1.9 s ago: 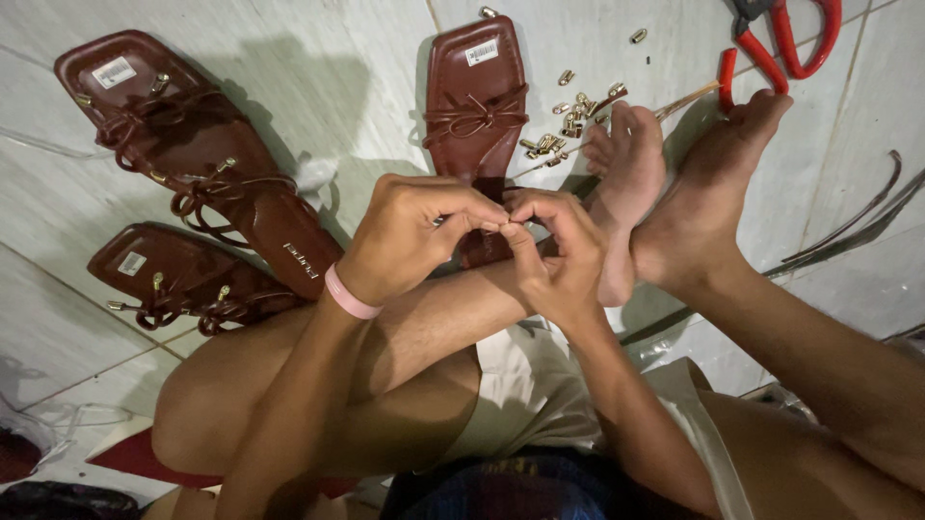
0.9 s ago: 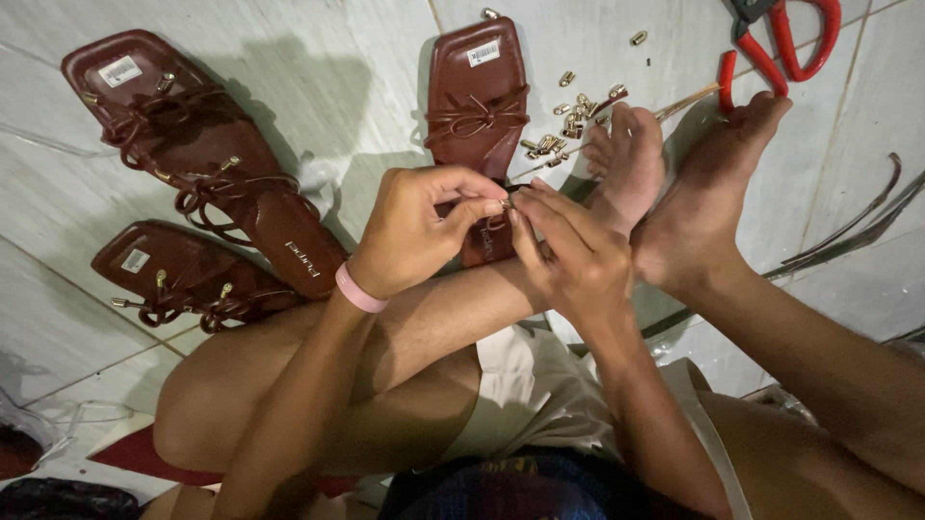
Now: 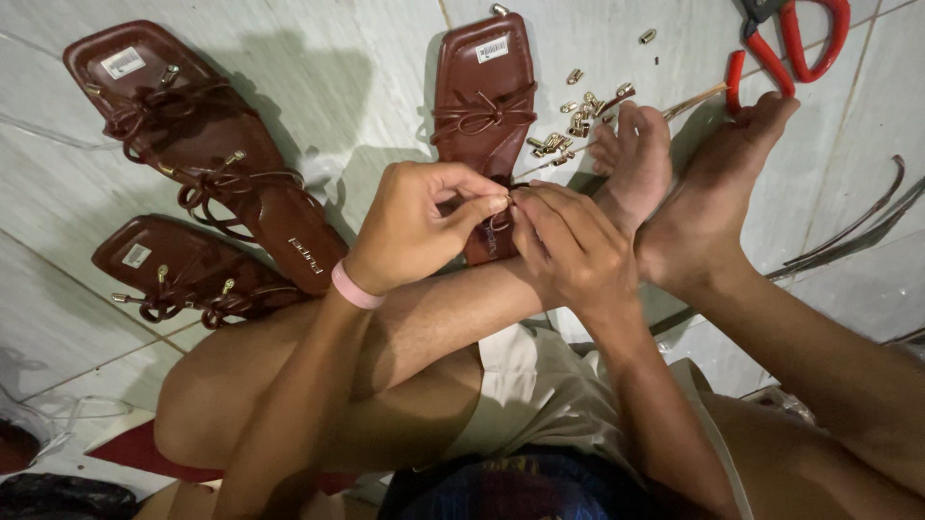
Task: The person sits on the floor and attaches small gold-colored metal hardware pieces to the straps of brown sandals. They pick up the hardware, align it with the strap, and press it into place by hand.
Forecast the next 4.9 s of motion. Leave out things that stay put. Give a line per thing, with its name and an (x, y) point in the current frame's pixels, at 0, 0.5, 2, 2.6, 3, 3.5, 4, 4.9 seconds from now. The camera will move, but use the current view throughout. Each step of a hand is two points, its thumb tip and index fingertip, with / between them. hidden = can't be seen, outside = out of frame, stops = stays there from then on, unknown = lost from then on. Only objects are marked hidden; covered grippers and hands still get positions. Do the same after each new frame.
right hand: (521, 205)/(527, 198) (522, 203)/(526, 195) (519, 209)/(524, 191) (521, 207)/(528, 195) (522, 224)/(525, 197) (520, 219)/(522, 201) (520, 220)/(526, 195) (521, 213)/(529, 198)

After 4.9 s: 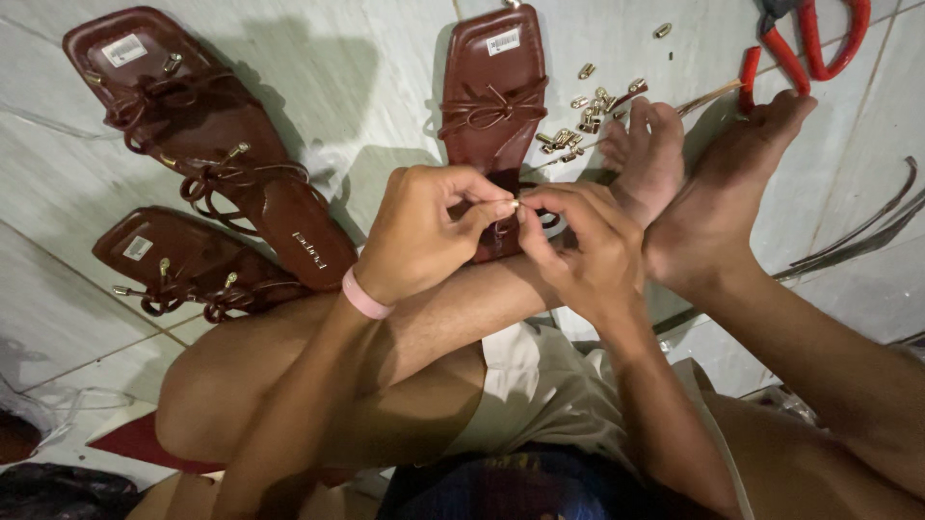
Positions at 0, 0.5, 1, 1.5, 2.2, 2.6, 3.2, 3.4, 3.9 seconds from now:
small gold metal end cap: (513, 204) (511, 204) (511, 203) (516, 212) (513, 223) (511, 220) (505, 203) (508, 201) (515, 197)
left hand: (503, 204)/(503, 199) (501, 202)/(502, 197) (504, 205)/(505, 204) (510, 212)/(508, 210) (502, 225)/(507, 210) (503, 222)/(501, 205) (501, 204)/(499, 191) (499, 206)/(500, 189) (502, 200)/(506, 185)
right hand: (527, 212)/(535, 197) (523, 212)/(529, 201) (522, 209)/(533, 204) (535, 215)/(535, 195) (524, 233)/(532, 206) (522, 226)/(529, 210) (518, 216)/(526, 199) (518, 225)/(525, 199) (530, 207)/(537, 193)

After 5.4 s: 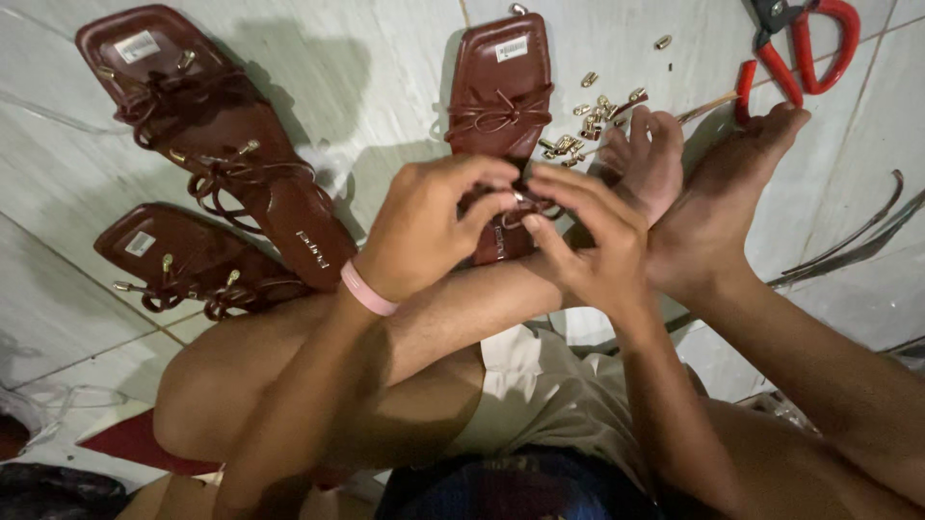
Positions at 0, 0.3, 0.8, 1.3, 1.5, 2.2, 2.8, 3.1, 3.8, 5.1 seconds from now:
small gold metal end cap: (517, 195) (512, 193) (516, 194) (517, 193) (514, 192) (515, 194) (502, 173) hidden hidden hidden
thin brown sandal strap: (517, 212) (517, 210) (519, 210) (513, 210) (508, 211) (506, 211) (525, 191) (509, 190) (508, 188) (517, 192)
left hand: (513, 195)/(513, 169) (504, 194)/(510, 176) (503, 192)/(508, 181) (508, 192)/(506, 181) (504, 194)/(503, 183) (498, 195)/(509, 186) (519, 194)/(521, 154) (524, 220)/(529, 171) (518, 212)/(523, 182) (531, 211)/(526, 179)
right hand: (532, 220)/(541, 183) (527, 224)/(537, 178) (527, 222)/(538, 174) (527, 206)/(535, 185) (526, 202)/(531, 186) (526, 200)/(531, 194) (620, 194)/(816, 108) (616, 195)/(768, 104) (558, 202)/(557, 179) (541, 169)/(537, 175)

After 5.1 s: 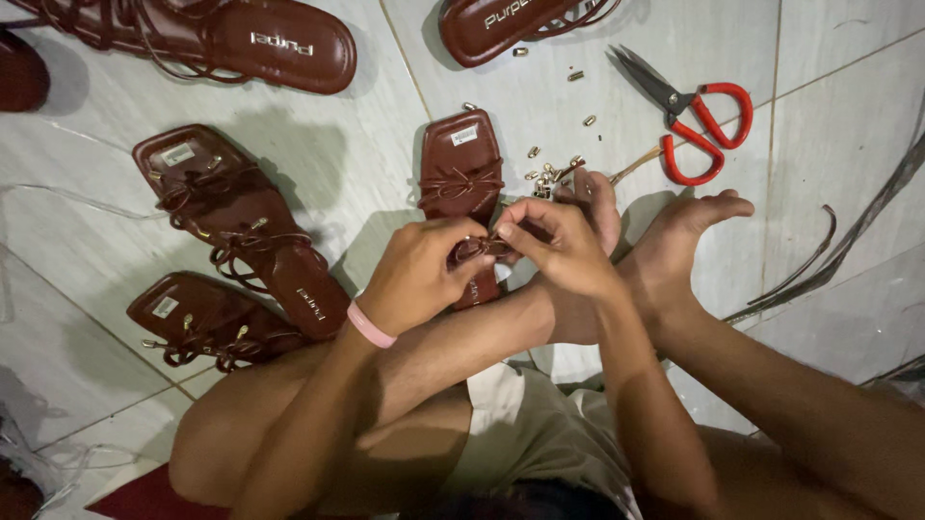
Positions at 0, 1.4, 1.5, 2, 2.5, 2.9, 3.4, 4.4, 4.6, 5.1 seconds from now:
thin brown sandal strap: (481, 247) (483, 256) (485, 255) (466, 249) (473, 257) (471, 252) (467, 251) stops
left hand: (493, 262)/(486, 236) (480, 256)/(482, 250) (481, 260)/(480, 257) (482, 249)/(488, 237) (486, 268)/(491, 235) (478, 263)/(495, 232) (476, 262)/(485, 234) (476, 266)/(475, 237) stops
right hand: (502, 227)/(500, 233) (511, 250)/(501, 237) (511, 256)/(502, 242) (490, 263)/(485, 245) (497, 261)/(491, 250) (494, 254)/(491, 245) (489, 256)/(485, 243) stops

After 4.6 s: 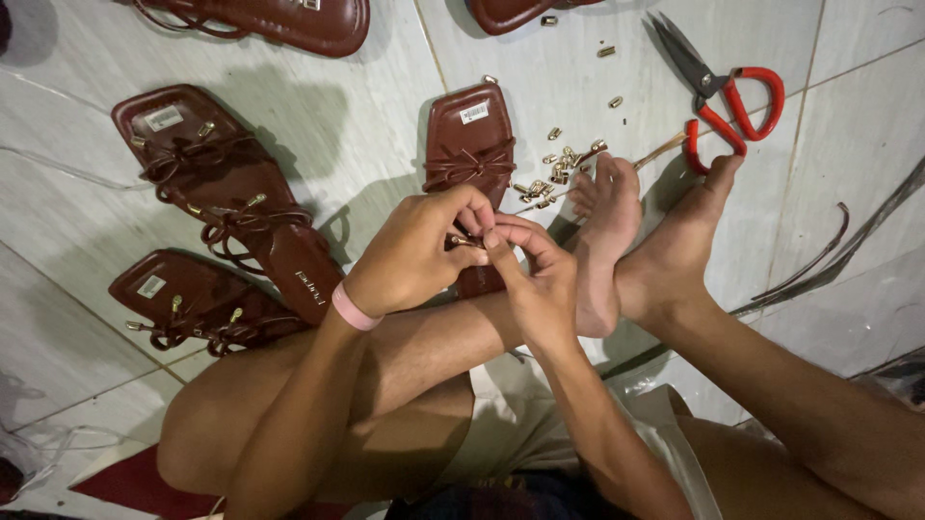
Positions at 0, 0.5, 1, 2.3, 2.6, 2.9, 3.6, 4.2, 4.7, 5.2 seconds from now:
thin brown sandal strap: (474, 243) (471, 239) (471, 243) (467, 255) (466, 257) (462, 261) (464, 260) (475, 250) (471, 243) (469, 242)
left hand: (483, 253)/(484, 223) (489, 252)/(482, 226) (483, 255)/(482, 225) (482, 278)/(471, 235) (474, 279)/(469, 239) (483, 252)/(470, 238) (479, 245)/(466, 239) (499, 284)/(492, 247) (479, 261)/(476, 227) (479, 257)/(479, 223)
right hand: (488, 238)/(486, 230) (492, 239)/(489, 230) (491, 239)/(487, 232) (481, 246)/(485, 243) (480, 252)/(485, 248) (475, 256)/(486, 249) (475, 253)/(484, 250) (492, 244)/(497, 241) (493, 234)/(494, 235) (491, 236)/(493, 236)

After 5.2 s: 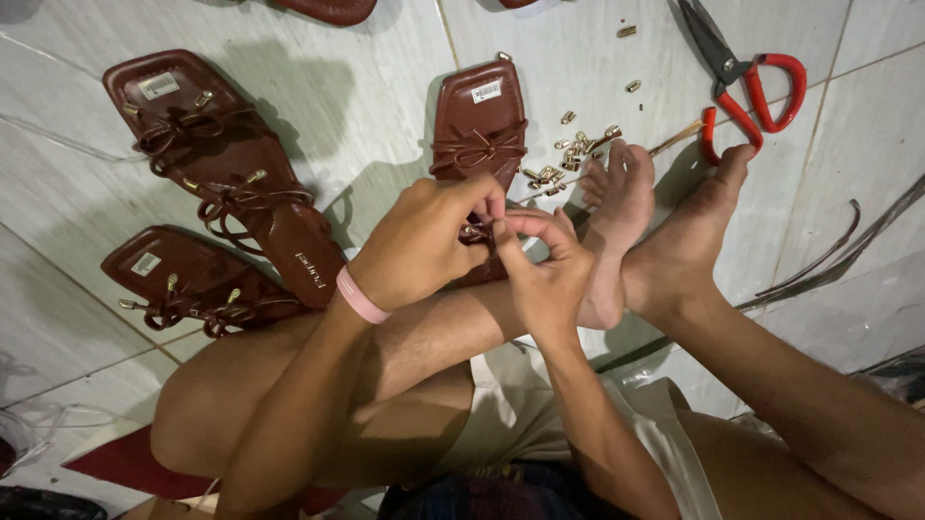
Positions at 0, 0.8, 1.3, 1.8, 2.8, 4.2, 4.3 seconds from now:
left hand: (491, 246)/(492, 210) (473, 234)/(479, 217) (504, 250)/(494, 213) (497, 237)/(497, 224) (490, 229)/(484, 214) (491, 238)/(490, 231) (490, 232)/(492, 233)
right hand: (501, 225)/(503, 225) (492, 233)/(492, 224) (517, 235)/(513, 220) (517, 226)/(511, 211) (506, 220)/(514, 206) (516, 219)/(508, 210) (514, 222)/(505, 213)

